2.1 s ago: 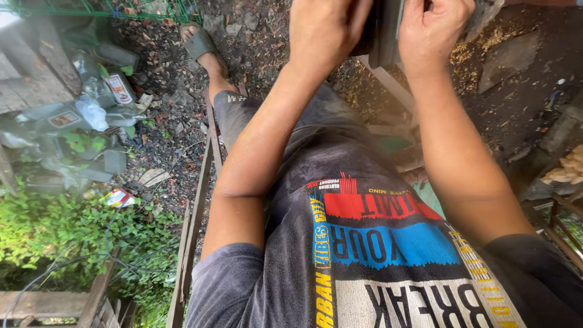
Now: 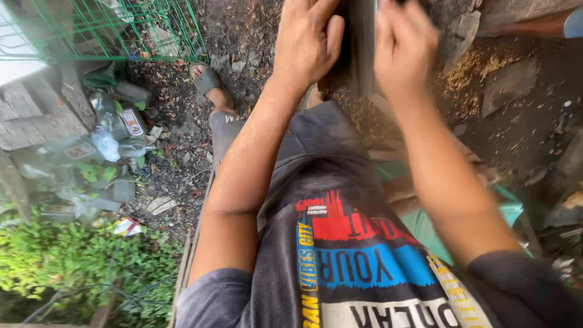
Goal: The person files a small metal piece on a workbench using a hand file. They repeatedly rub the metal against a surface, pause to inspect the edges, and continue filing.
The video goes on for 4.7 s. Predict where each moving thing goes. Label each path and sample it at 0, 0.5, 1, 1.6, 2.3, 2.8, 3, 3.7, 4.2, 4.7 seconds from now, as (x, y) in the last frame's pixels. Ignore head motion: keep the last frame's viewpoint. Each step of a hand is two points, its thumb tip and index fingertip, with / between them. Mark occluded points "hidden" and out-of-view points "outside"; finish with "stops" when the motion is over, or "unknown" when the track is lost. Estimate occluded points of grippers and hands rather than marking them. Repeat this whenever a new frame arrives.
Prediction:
flat metal blade with holes: hidden hidden hidden (361, 154) (326, 230) (324, 226) (346, 166) (338, 190) (332, 182) (333, 186)
right hand: (385, 15)/(389, 21) (390, 14)/(393, 20) (411, 58)/(411, 58) (389, 162)/(389, 145) (372, 249)/(330, 220) (339, 236)/(320, 225) (335, 176)/(333, 169) (341, 201)/(334, 181) (323, 188)/(336, 167) (342, 195)/(344, 179)

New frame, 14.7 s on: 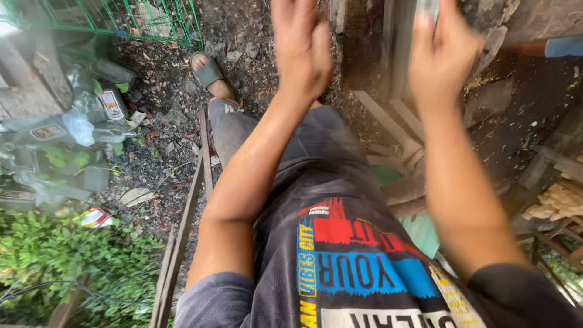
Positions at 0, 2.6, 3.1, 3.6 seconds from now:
left hand: (300, 38)/(300, 2) (343, 41)/(334, 43) (341, 47)/(335, 36) (356, 50)/(354, 36)

